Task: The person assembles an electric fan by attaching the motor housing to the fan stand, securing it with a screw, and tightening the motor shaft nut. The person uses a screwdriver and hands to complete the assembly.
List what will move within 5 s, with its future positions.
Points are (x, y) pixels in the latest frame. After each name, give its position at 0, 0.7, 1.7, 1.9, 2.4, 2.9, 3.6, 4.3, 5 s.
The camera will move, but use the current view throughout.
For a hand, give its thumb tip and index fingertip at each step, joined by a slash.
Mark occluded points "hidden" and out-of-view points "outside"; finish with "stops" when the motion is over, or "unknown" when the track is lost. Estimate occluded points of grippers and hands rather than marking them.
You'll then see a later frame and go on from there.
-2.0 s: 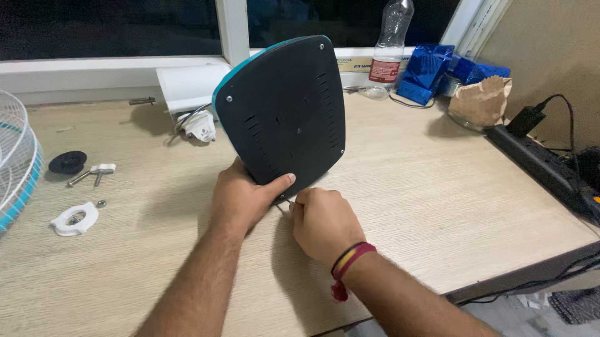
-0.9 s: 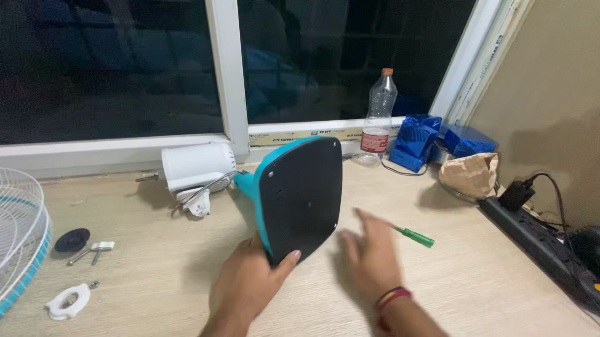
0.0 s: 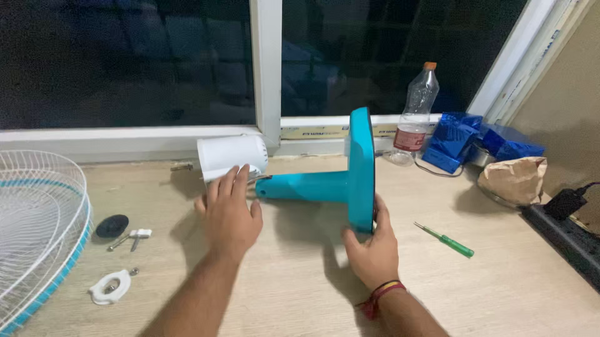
teal fan stand with base: (342, 180) (333, 175) (352, 174) (348, 174) (343, 167) (335, 167) (353, 171) (351, 163) (364, 174)
white fan motor housing: (232, 157) (232, 157) (232, 157) (232, 157) (232, 157) (232, 157) (220, 166) stops
left hand: (255, 206)/(244, 171) (244, 202)/(245, 180) (256, 197)/(249, 196) (262, 201)/(241, 189) (233, 218)/(232, 214) (199, 195)/(180, 171) (225, 185)/(212, 195) (252, 230)/(249, 226) (260, 229)/(260, 222)
right hand: (349, 230)/(378, 198) (333, 149)/(352, 149) (370, 231)/(379, 198) (369, 233)/(375, 206) (365, 215)/(372, 200) (361, 221)/(370, 209) (383, 222)/(398, 212) (334, 208)/(341, 217) (299, 189)/(312, 198)

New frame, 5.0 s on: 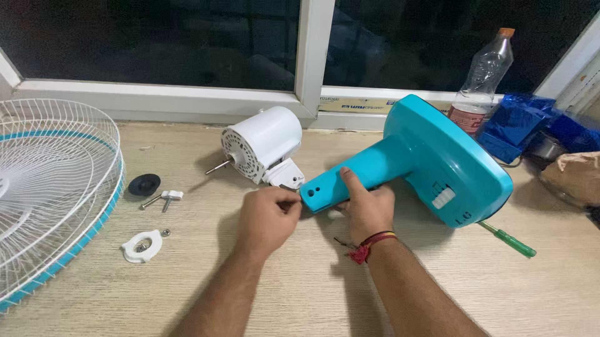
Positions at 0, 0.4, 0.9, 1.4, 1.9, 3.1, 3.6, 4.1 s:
white fan motor housing: (262, 143) (262, 143) (240, 143) (249, 144) (249, 144) (251, 141) (247, 160) (251, 164)
left hand: (298, 208)/(298, 201) (246, 168)/(236, 123) (250, 171)/(223, 135) (266, 192)/(241, 184) (282, 191)/(279, 195) (260, 178)/(219, 123) (247, 202)/(208, 180) (252, 203)/(209, 157)
right hand: (343, 170)/(353, 181) (341, 169)/(345, 181) (346, 165)/(354, 178) (345, 161)/(354, 176) (349, 162)/(359, 173) (340, 162)/(349, 176) (344, 163)/(351, 169) (351, 165)/(349, 178)

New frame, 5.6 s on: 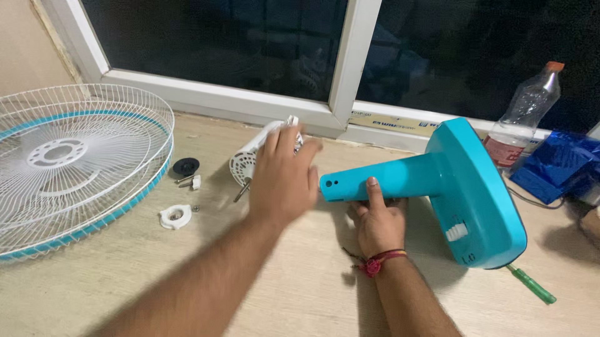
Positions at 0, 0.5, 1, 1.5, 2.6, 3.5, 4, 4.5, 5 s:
teal fan stand with base: (446, 187) (448, 188) (451, 196) (448, 194) (414, 177) (423, 171) (435, 171) (446, 163) (447, 170)
white fan motor housing: (256, 155) (262, 157) (262, 157) (262, 157) (262, 157) (271, 165) (275, 168) (279, 174) (283, 173)
left hand: (312, 172)/(314, 150) (309, 177)/(317, 186) (321, 177)/(327, 173) (310, 157)/(320, 153) (280, 128)/(280, 135) (305, 129)/(307, 125) (309, 135)/(313, 133) (316, 150)/(322, 148) (326, 171)/(323, 155)
right hand: (373, 184)/(392, 182) (373, 184)/(392, 174) (376, 175)/(388, 170) (375, 164)/(375, 165) (350, 146)/(348, 151) (361, 145)/(353, 152) (374, 144)/(367, 149) (379, 146)/(374, 151) (384, 148)/(375, 153)

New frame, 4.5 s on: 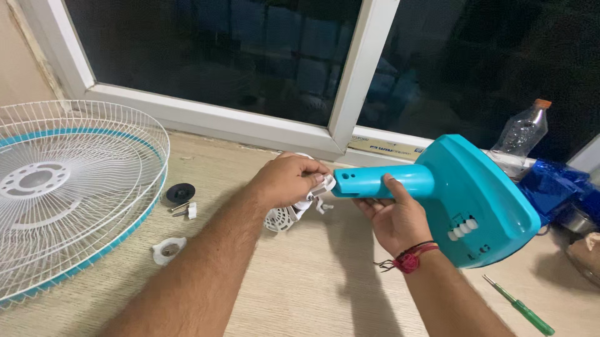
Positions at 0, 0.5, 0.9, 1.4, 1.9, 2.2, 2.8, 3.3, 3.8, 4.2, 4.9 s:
teal fan stand with base: (452, 194) (454, 201) (465, 200) (465, 209) (451, 210) (447, 212) (450, 214) (445, 218) (439, 218) (440, 215) (443, 212)
white fan motor housing: (287, 204) (289, 202) (283, 191) (281, 188) (270, 187) (275, 191) (275, 192) (271, 190) (264, 193) (265, 192) (283, 190)
left hand: (322, 178)/(327, 175) (333, 199)/(328, 181) (343, 207)/(330, 177) (346, 215)/(330, 196) (337, 206)/(338, 175) (341, 237)/(343, 226) (315, 207)/(327, 216) (311, 209)/(327, 212) (300, 206)/(319, 209) (306, 206)/(325, 207) (301, 185)/(281, 151)
right hand: (386, 175)/(378, 177) (391, 177)/(379, 180) (393, 178)/(389, 184) (393, 195)/(387, 194) (379, 193)/(375, 196) (378, 195)/(371, 199) (383, 198)/(377, 201) (375, 200)/(375, 202) (370, 199)/(368, 205) (368, 199)/(368, 204) (373, 199)/(368, 200)

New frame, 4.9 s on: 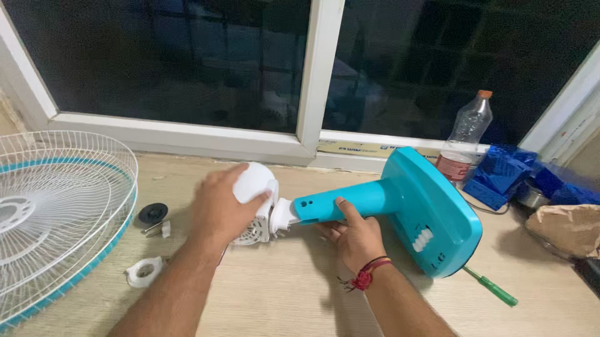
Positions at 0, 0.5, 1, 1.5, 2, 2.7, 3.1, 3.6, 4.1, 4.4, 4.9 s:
teal fan stand with base: (405, 206) (402, 191) (396, 181) (398, 193) (393, 186) stops
white fan motor housing: (253, 201) (256, 197) (252, 195) (250, 190) (251, 193) (241, 195) (240, 196) (237, 196) stops
green-handled screwdriver: (490, 286) (490, 286) (490, 286) (490, 286) (490, 286) (490, 286) (490, 286) (490, 286) (490, 286) (490, 286) (470, 278)
left hand: (268, 195)/(247, 164) (274, 219)/(253, 175) (275, 212)/(244, 172) (273, 210)/(242, 173) (277, 218)/(249, 175) (285, 226)/(281, 200) (284, 228)/(289, 197) (280, 237)/(286, 201) (283, 235)/(284, 195) stops
right hand: (340, 201)/(337, 202) (339, 199)/(336, 197) (333, 193)/(331, 187) (327, 193)/(332, 186) (332, 190)/(329, 179) (341, 198)/(331, 192) (341, 199)/(334, 189) (338, 197)/(334, 185) (317, 209)/(303, 208) (322, 220)/(314, 213) (462, 293)/(467, 287)

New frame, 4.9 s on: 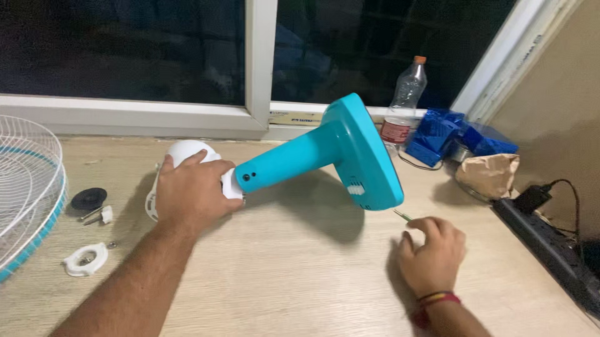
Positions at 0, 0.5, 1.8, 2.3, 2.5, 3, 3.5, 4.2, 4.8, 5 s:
green-handled screwdriver: (411, 221) (357, 236) (220, 173) (221, 172) (224, 170) (234, 165) (233, 172) (219, 180) (230, 171) (253, 175)
right hand: (407, 236)/(411, 231) (359, 241)/(354, 226) (252, 184)/(245, 171) (259, 183)/(249, 171) (261, 191)/(250, 180) (254, 173)/(249, 162) (259, 181)/(257, 171) (255, 190)/(242, 178) (262, 177)/(249, 167) (282, 188)/(272, 177)

